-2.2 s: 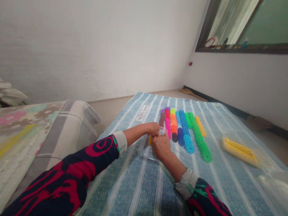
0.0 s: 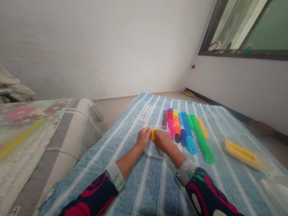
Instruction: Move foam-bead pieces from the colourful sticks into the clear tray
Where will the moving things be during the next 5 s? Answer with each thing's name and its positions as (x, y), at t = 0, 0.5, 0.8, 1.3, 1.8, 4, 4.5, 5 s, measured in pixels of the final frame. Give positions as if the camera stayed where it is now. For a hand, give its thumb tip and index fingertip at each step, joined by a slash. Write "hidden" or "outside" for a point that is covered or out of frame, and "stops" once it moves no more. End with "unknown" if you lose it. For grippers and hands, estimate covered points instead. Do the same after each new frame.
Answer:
clear plastic tray: (155, 145) (156, 148) (157, 149) (162, 149) (163, 152) (170, 143) stops
long golden-yellow bead stack: (153, 136) (154, 136) (154, 137) (154, 140) (156, 142) (162, 144) stops
long golden-yellow bead stack: (205, 133) (205, 133) (205, 133) (205, 133) (205, 133) (205, 133) (200, 126) (200, 128)
left hand: (151, 130)/(153, 131) (150, 132)/(150, 129) (149, 135)/(150, 131) (154, 145)/(147, 132) (156, 150)/(149, 134) (191, 115)/(190, 115) (204, 120)/(202, 117) (204, 124)/(202, 121)
right hand: (155, 136)/(155, 135) (155, 140)/(156, 134) (155, 142)/(153, 133) (157, 146)/(150, 134) (159, 148)/(151, 137) (204, 134)/(201, 130) stops

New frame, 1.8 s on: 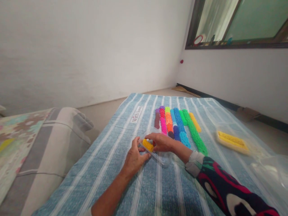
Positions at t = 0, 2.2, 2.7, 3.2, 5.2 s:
clear plastic tray: (158, 154) (162, 144) stops
long golden-yellow bead stack: (198, 127) (198, 127) (192, 121) (193, 123) (195, 123)
left hand: (150, 153)/(141, 138) (181, 112)/(181, 112) (196, 114)/(194, 111) (196, 119)/(194, 116) unknown
right hand: (153, 150)/(144, 140) (197, 128)/(194, 124) (196, 127)/(193, 125) (196, 127)/(193, 125) (197, 125)/(195, 122)

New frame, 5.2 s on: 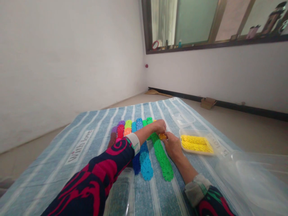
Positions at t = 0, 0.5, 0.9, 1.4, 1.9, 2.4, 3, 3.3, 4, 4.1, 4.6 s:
long golden-yellow bead stack: (163, 136) (156, 138) (132, 159) (115, 213) (118, 215) outside outside outside stops
right hand: (164, 138)/(162, 135) (158, 141)/(156, 136) (138, 162)/(133, 158) (126, 202)/(122, 207) (128, 203)/(124, 211) (128, 204)/(120, 211) (128, 205)/(121, 210) (127, 198)/(122, 205) (157, 144)/(153, 141) (165, 136)/(160, 132) (163, 132)/(160, 125)

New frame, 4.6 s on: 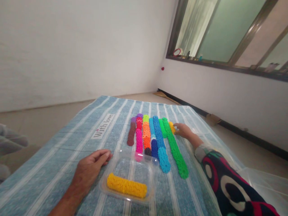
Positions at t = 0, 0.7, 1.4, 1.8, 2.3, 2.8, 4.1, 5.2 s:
short golden-yellow bead stack: (173, 130) (173, 129) (176, 129) (149, 151) (121, 175) (120, 176) (119, 174) (117, 171)
left hand: (110, 153)/(110, 153) (110, 154)/(111, 154) (112, 154)/(112, 154) (113, 157)/(115, 158) (114, 158)/(116, 158) (114, 159)/(117, 159) (114, 158)/(117, 158) (113, 156)/(114, 155)
right hand: (175, 133)/(173, 126) (175, 133)/(173, 129) (178, 131)/(176, 129) (151, 151)/(148, 154) (129, 169)/(123, 178) (125, 172)/(120, 181) (124, 174)/(118, 178) (175, 126)/(172, 125)

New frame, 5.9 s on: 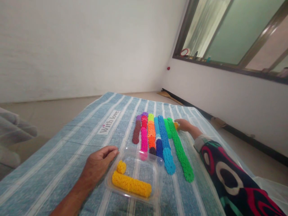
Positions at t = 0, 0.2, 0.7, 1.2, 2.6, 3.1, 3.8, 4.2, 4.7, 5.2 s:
short golden-yellow bead stack: (177, 126) (176, 126) (177, 127) (177, 127) (180, 129) (180, 130) (184, 134) (173, 136) (141, 162) (128, 173)
right hand: (178, 129)/(173, 122) (178, 129)/(174, 123) (179, 129)/(176, 125) (179, 129)/(176, 126) (183, 132)/(182, 130) (182, 132)/(182, 131) (184, 135)/(184, 135) (174, 137)/(174, 136) (145, 161)/(143, 165) (137, 169)/(130, 175)

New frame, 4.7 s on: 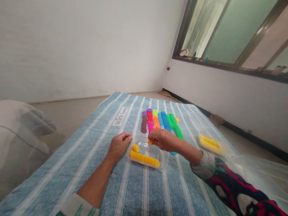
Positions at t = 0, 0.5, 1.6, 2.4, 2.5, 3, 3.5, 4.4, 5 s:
short golden-yellow bead stack: (150, 142) (140, 151) stops
short golden-yellow bead stack: (177, 120) (177, 120) (177, 120) (177, 120) (177, 120) (176, 119) (176, 118) (181, 123) (159, 132)
right hand: (153, 143)/(152, 144) (146, 149)/(141, 154) (157, 131)/(153, 132) (179, 120)/(178, 118) (179, 120)/(177, 118) (179, 120)/(175, 117) (177, 121)/(173, 119) (182, 124)/(181, 125) (161, 133)/(159, 136)

